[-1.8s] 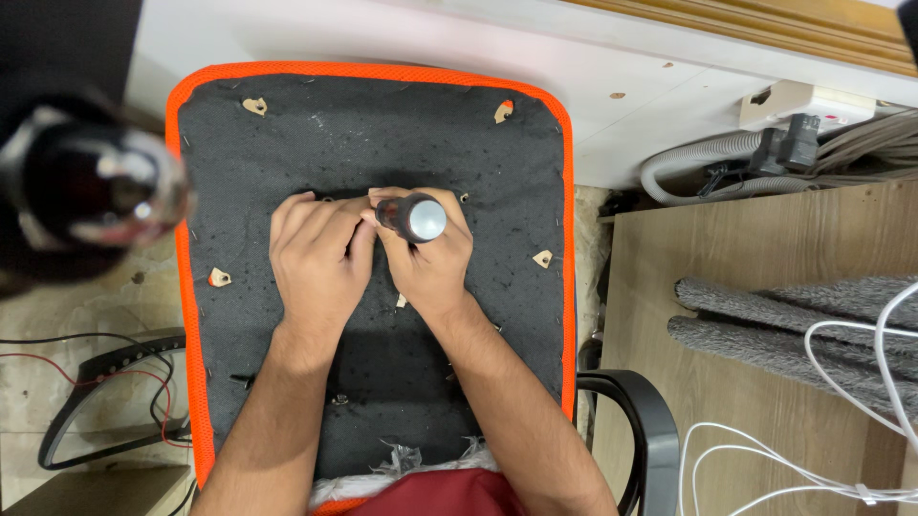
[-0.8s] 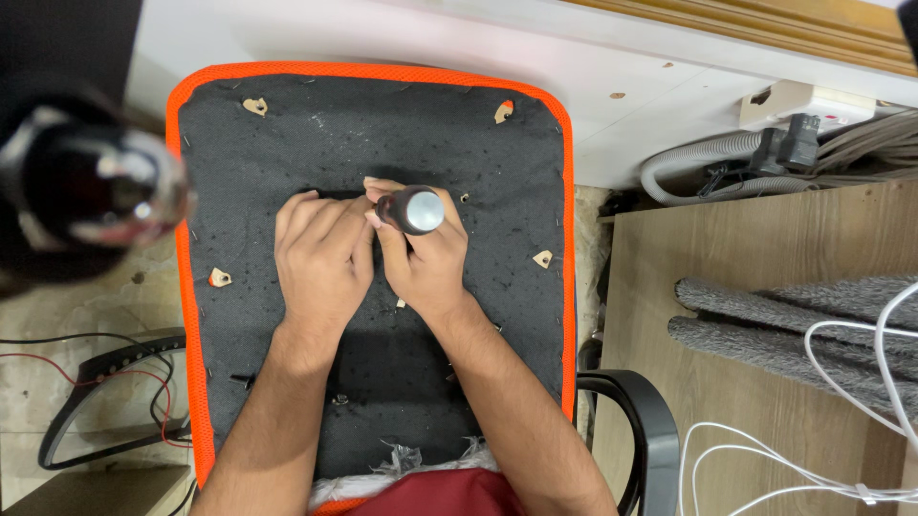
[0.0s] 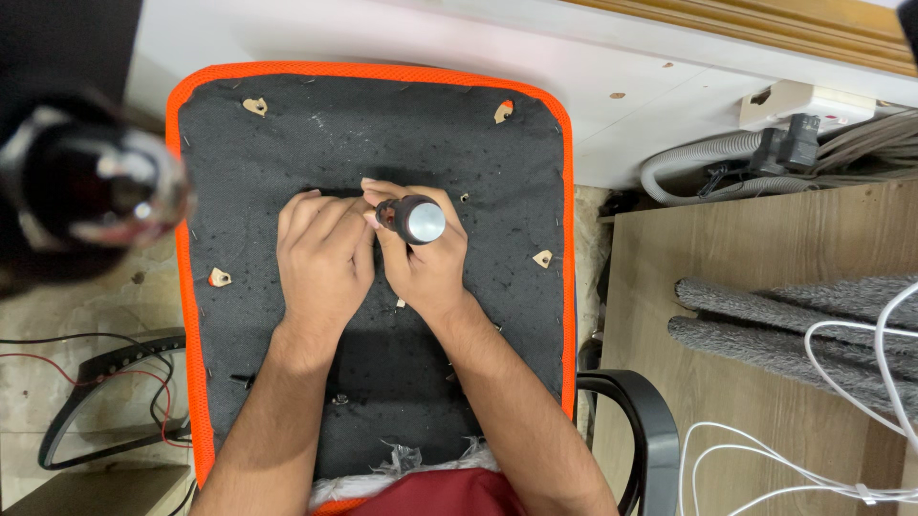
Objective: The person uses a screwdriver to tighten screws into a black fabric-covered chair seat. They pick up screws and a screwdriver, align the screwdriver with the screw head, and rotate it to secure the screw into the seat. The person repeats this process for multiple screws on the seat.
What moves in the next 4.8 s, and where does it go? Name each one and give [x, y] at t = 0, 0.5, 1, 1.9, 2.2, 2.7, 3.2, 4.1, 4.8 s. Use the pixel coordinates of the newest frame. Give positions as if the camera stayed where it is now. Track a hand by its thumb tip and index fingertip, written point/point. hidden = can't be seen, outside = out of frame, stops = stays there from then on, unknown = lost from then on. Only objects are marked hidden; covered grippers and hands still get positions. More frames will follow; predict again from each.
red and black screwdriver: [402, 216] [403, 218] [403, 203] [407, 230] [412, 220] [400, 194] [392, 209] [397, 220] [403, 220]

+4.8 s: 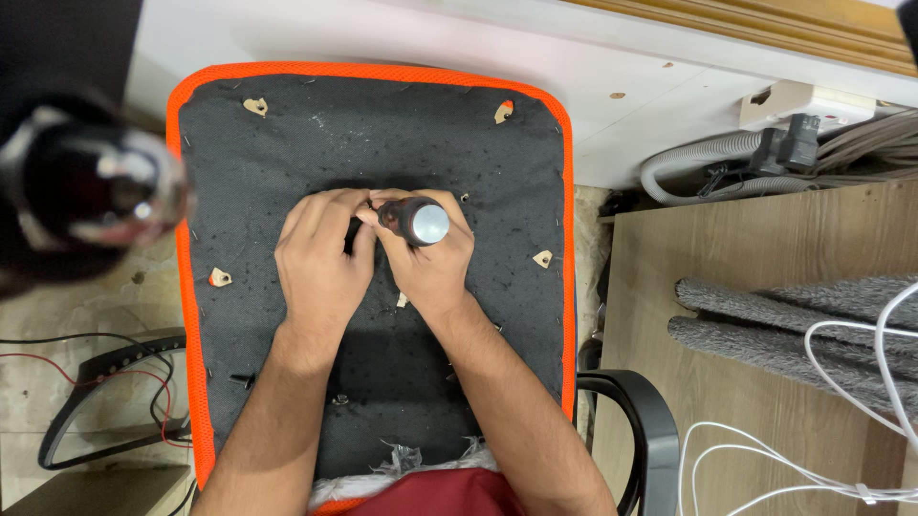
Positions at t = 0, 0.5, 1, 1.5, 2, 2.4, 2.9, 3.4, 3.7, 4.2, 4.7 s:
red and black screwdriver: [403, 219] [403, 231] [400, 219] [398, 210] [401, 208] [390, 222] [404, 212] [400, 203] [401, 199] [403, 195] [394, 214]

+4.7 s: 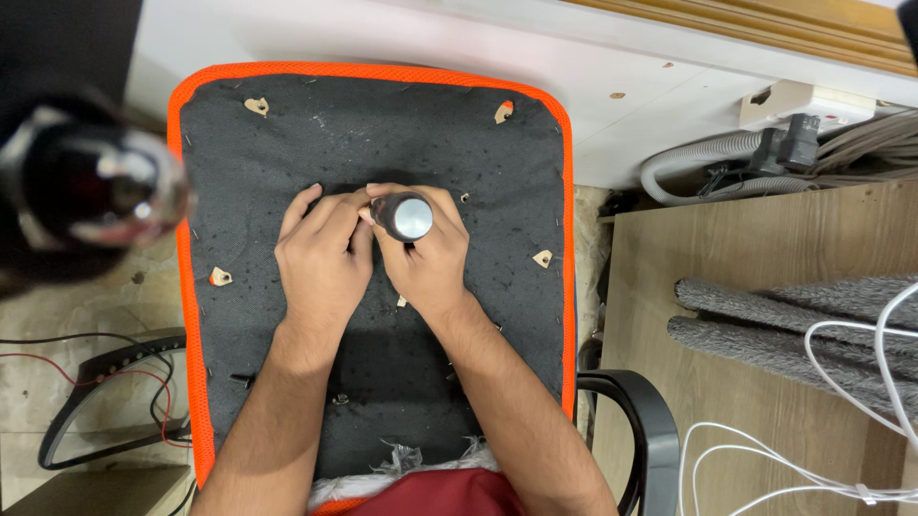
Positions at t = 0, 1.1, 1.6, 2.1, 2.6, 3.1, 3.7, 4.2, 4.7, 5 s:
red and black screwdriver: [394, 214] [399, 215] [395, 206] [392, 216] [393, 208] [398, 221] [391, 213] [400, 222] [414, 209] [409, 215]

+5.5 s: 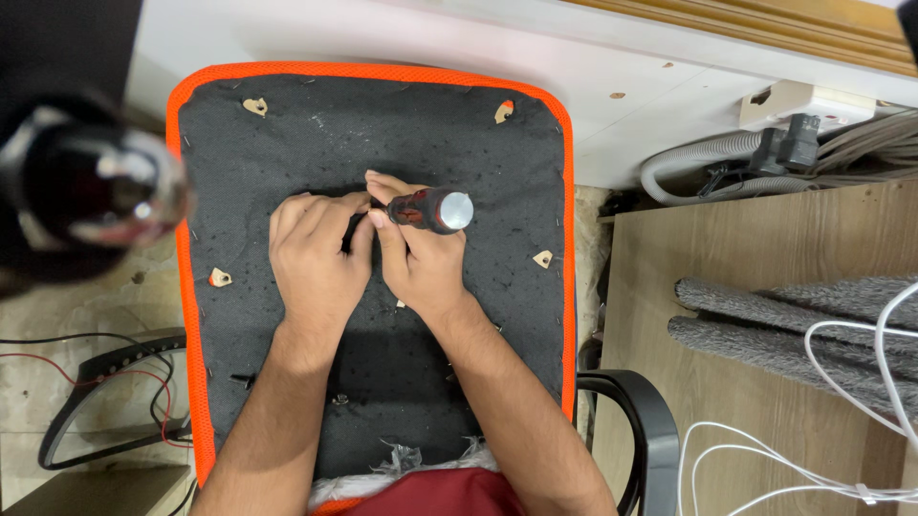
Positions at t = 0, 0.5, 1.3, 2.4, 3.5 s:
red and black screwdriver: [416, 209] [419, 238] [493, 194] [409, 210] [427, 212]
right hand: [376, 209]/[373, 190] [369, 214]/[368, 202] [430, 212]/[416, 206] [416, 252]/[406, 258] [431, 249]/[413, 253]

